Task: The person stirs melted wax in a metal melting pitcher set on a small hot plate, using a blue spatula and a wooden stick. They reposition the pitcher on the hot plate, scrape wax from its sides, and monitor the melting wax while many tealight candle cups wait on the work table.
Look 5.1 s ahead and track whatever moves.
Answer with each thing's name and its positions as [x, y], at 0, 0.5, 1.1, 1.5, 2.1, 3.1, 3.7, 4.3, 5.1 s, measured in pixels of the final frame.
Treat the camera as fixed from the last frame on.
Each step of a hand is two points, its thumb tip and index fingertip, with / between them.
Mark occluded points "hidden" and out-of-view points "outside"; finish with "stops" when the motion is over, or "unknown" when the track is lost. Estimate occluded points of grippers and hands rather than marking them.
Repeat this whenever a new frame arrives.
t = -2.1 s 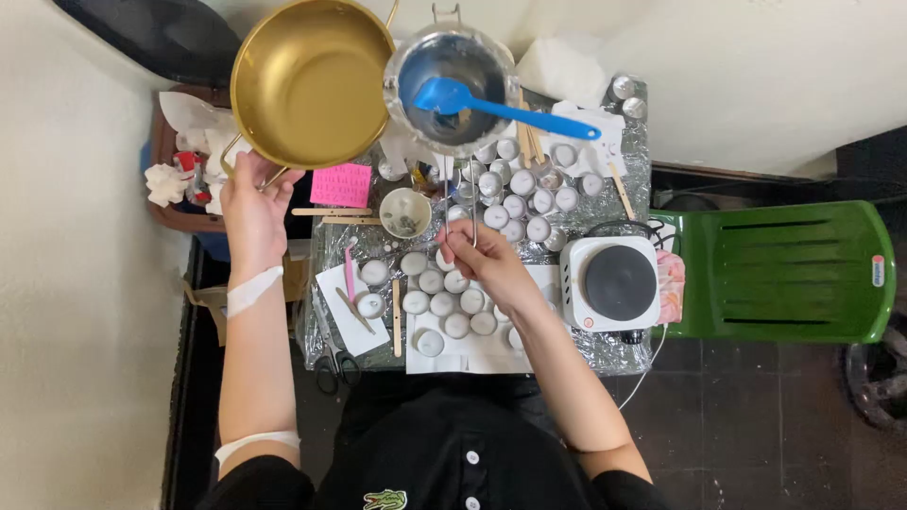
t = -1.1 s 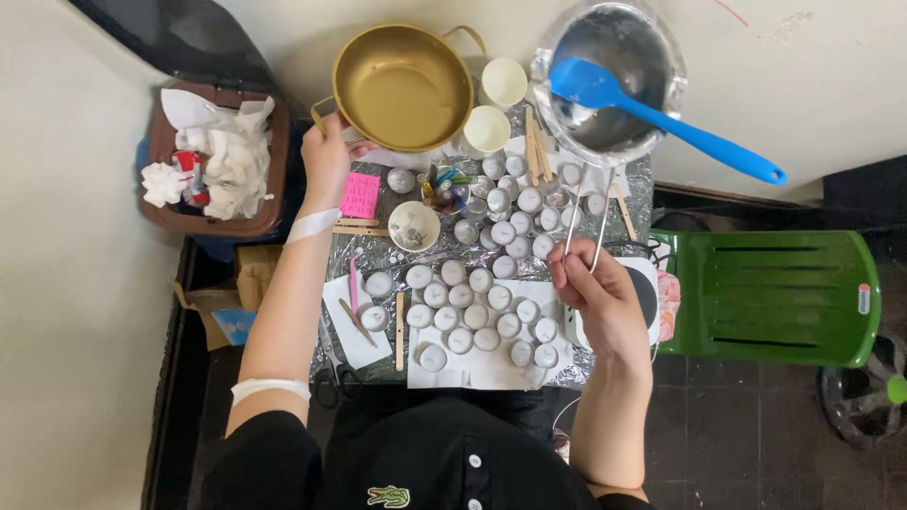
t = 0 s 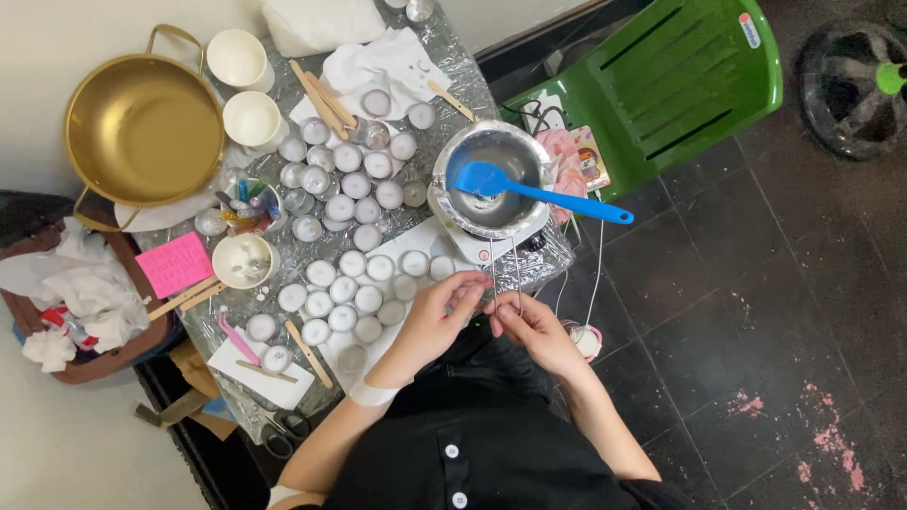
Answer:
blue silicone spatula: [539, 194] [541, 202] [537, 206] [537, 209] [544, 207] [576, 220] [550, 223] [533, 226] [532, 229]
left hand: [479, 290]/[486, 280] [473, 276]/[474, 268] [458, 198]/[451, 193] [440, 192]/[443, 191] [448, 191]/[435, 170] [440, 197]/[432, 190] [448, 204]/[437, 203] [455, 193]/[423, 198] [433, 215]/[447, 215]
right hand: [501, 312]/[487, 313] [569, 255]/[568, 232] [568, 222]/[566, 216] [568, 226]/[567, 219] [581, 223]/[577, 217] [617, 246]/[615, 239] [585, 243]/[582, 237] [570, 246]/[568, 240] [568, 248]/[565, 242]

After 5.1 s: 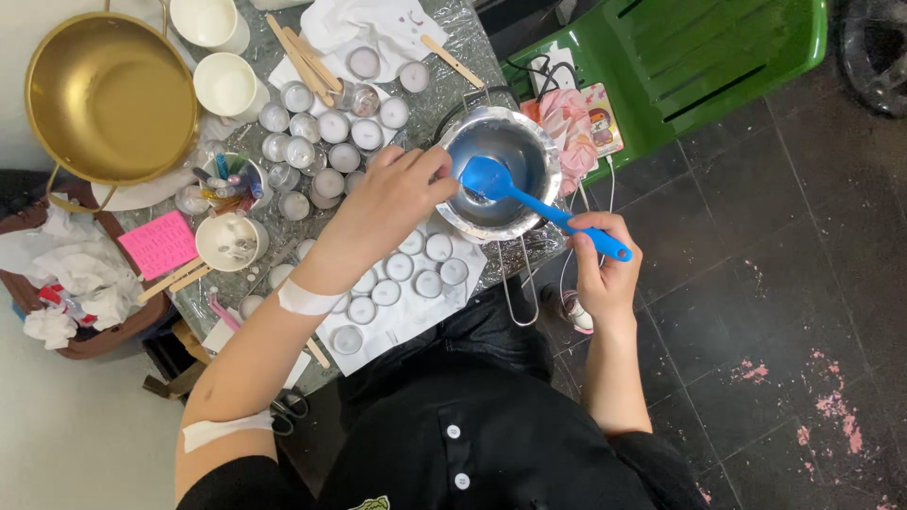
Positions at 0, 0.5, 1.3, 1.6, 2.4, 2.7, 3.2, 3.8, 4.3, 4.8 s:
steel melting pitcher with wire handle: [496, 173] [493, 173] [496, 175] [497, 175] [491, 173] [491, 174] [493, 172] [469, 144] stops
blue silicone spatula: [541, 208] [539, 202] [540, 204] [543, 205] [539, 206] [537, 207] [554, 207] [581, 196] [581, 209] [301, 291]
left hand: [430, 197]/[445, 197] [445, 191]/[446, 188] [451, 194]/[438, 187] [456, 181]/[469, 180] [425, 200]/[427, 197] [433, 198]/[427, 198] [451, 189]/[419, 172] [474, 191]/[465, 167] [491, 243]/[491, 213] [322, 302]/[336, 290]
right hand: [580, 231]/[577, 224] [572, 231]/[573, 223] [575, 230]/[576, 223] [575, 232]/[576, 224] [578, 231]/[575, 222] [573, 232]/[572, 224] [578, 243]/[581, 235] [662, 243]/[646, 222] [622, 270]/[637, 243] [364, 352]/[348, 323]

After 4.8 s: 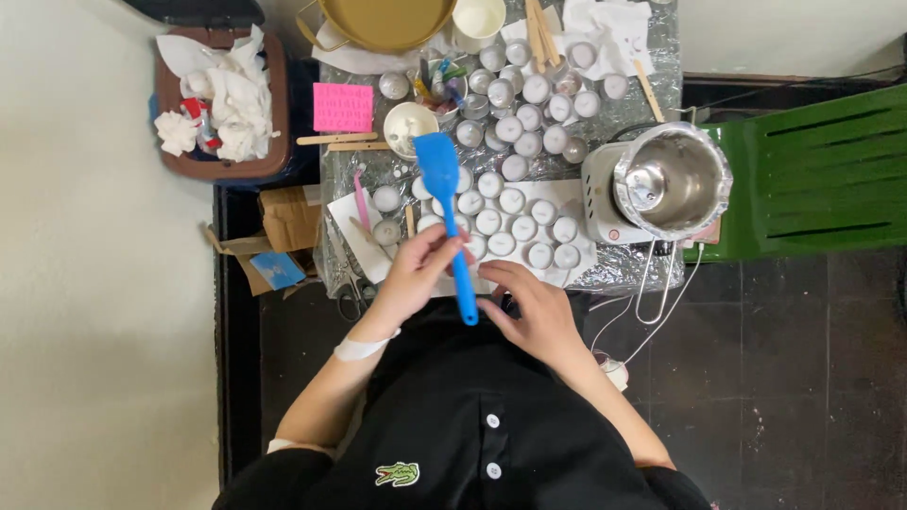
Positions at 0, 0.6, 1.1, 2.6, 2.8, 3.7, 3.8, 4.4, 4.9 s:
blue silicone spatula: [452, 224] [342, 239] [356, 229] [376, 236] stops
wooden craft stick: [411, 222] [407, 213] [411, 217] [703, 165] [703, 179] [697, 186] [686, 191] [657, 226] [643, 231]
left hand: [457, 243]/[468, 240] [356, 241]/[342, 251] [371, 237]/[356, 246] [602, 246]/[598, 259] [600, 243]/[592, 257] [592, 242]/[580, 271] [591, 242]/[579, 271] [596, 245]/[582, 272] [598, 249]/[585, 274]
right hand: [481, 302]/[489, 268] [407, 263]/[402, 244] [434, 237]/[431, 213] [740, 197]/[725, 175] [728, 217]/[713, 186] [723, 229]/[711, 195] [714, 240]/[700, 203] [669, 248]/[665, 238] [653, 258]/[651, 250]

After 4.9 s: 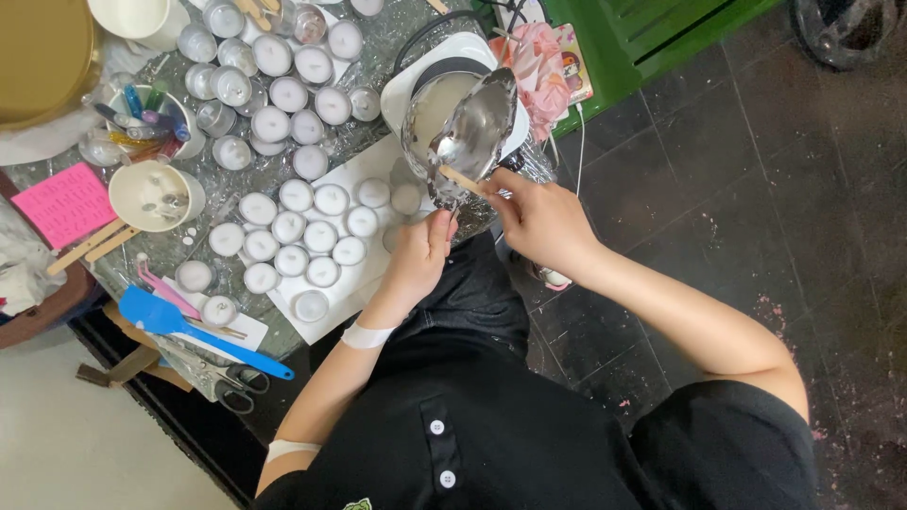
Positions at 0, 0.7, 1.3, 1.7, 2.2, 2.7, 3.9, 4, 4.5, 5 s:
steel melting pitcher with wire handle: [462, 132] [468, 136] [470, 135] [472, 133] [453, 129] [319, 217] outside outside [4, 345] outside
wooden craft stick: [465, 181] [478, 161] [479, 175] [479, 174] [484, 148] [448, 193] [370, 150] [387, 176] stops
left hand: [443, 212]/[451, 236] [447, 214]/[455, 240] [452, 214]/[457, 229] [452, 214]/[456, 226] [445, 205]/[457, 235] [351, 268]/[397, 308] [140, 391]/[224, 380] [141, 392]/[224, 381] [149, 379]/[231, 372] [140, 379]/[223, 368]
right hand: [494, 199]/[489, 190] [496, 176]/[503, 170] [498, 183]/[509, 185] [498, 181]/[510, 185] [501, 164]/[512, 153] [448, 205]/[451, 194] [372, 160]/[360, 152] [341, 154]/[326, 148] [218, 227]/[225, 228] [202, 231]/[192, 221]

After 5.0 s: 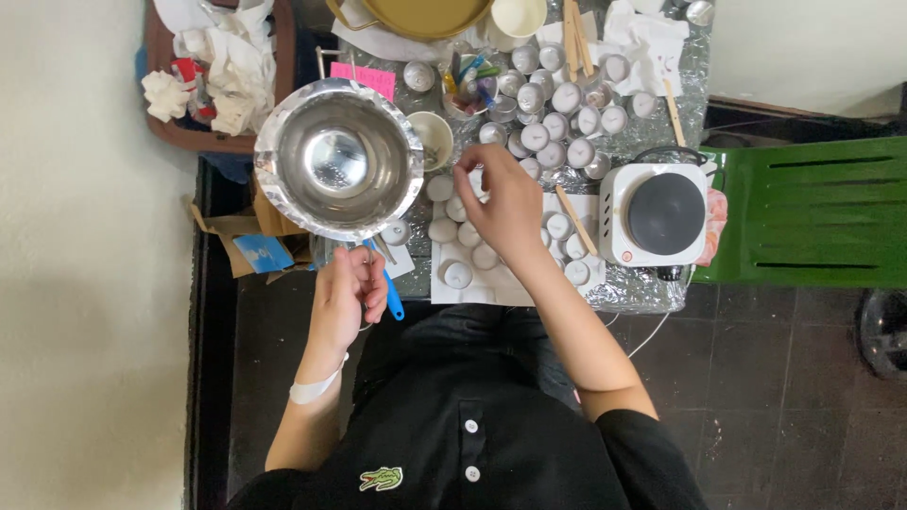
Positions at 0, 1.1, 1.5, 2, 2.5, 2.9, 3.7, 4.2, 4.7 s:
steel melting pitcher with wire handle: [339, 160] [643, 234] [634, 238] [633, 242] [634, 251] [633, 247] [633, 257] [640, 257] [637, 263]
thin metal scraping tool: hidden [655, 255] [633, 271] [627, 286] [627, 290] [624, 282] [666, 279] [651, 290] [657, 285]
left hand: [336, 247]/[378, 279] [589, 285]/[582, 286] [586, 285]/[574, 289] [588, 288]/[576, 291] [586, 291]/[577, 297] [584, 287]/[567, 302] [586, 298]/[571, 304] stops
right hand: [454, 175]/[458, 164] [671, 281]/[676, 279] [648, 285]/[643, 280] [639, 295]/[635, 292] [642, 320]/[642, 312] [637, 318]/[644, 307] [678, 294]/[682, 288] [658, 299]/[657, 291] [663, 297]/[665, 299]

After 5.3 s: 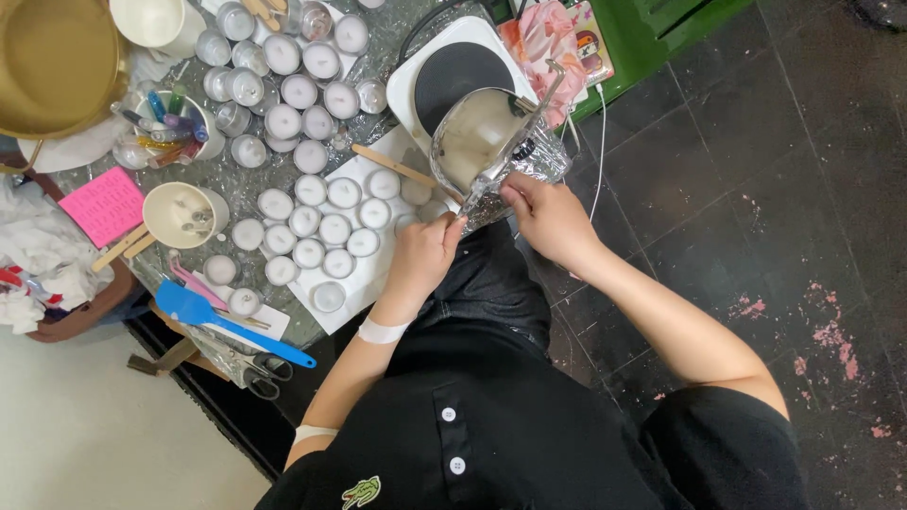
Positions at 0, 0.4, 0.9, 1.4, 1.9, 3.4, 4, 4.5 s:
steel melting pitcher with wire handle: [486, 144] [484, 147] [486, 153] [482, 154] [498, 160] [475, 139] [450, 144] [452, 149]
left hand: [464, 219]/[458, 223] [465, 221]/[459, 229] [467, 224]/[461, 233] [464, 223]/[461, 241] [472, 229]/[466, 244] [462, 218]/[456, 227] [428, 227]/[444, 270] [415, 234]/[433, 285]
right hand: [507, 192]/[505, 191] [501, 203]/[499, 213] [494, 207]/[497, 220] [506, 187]/[508, 199] [497, 203]/[497, 209] [474, 209]/[475, 221] [527, 170]/[528, 157] [535, 151]/[546, 149]

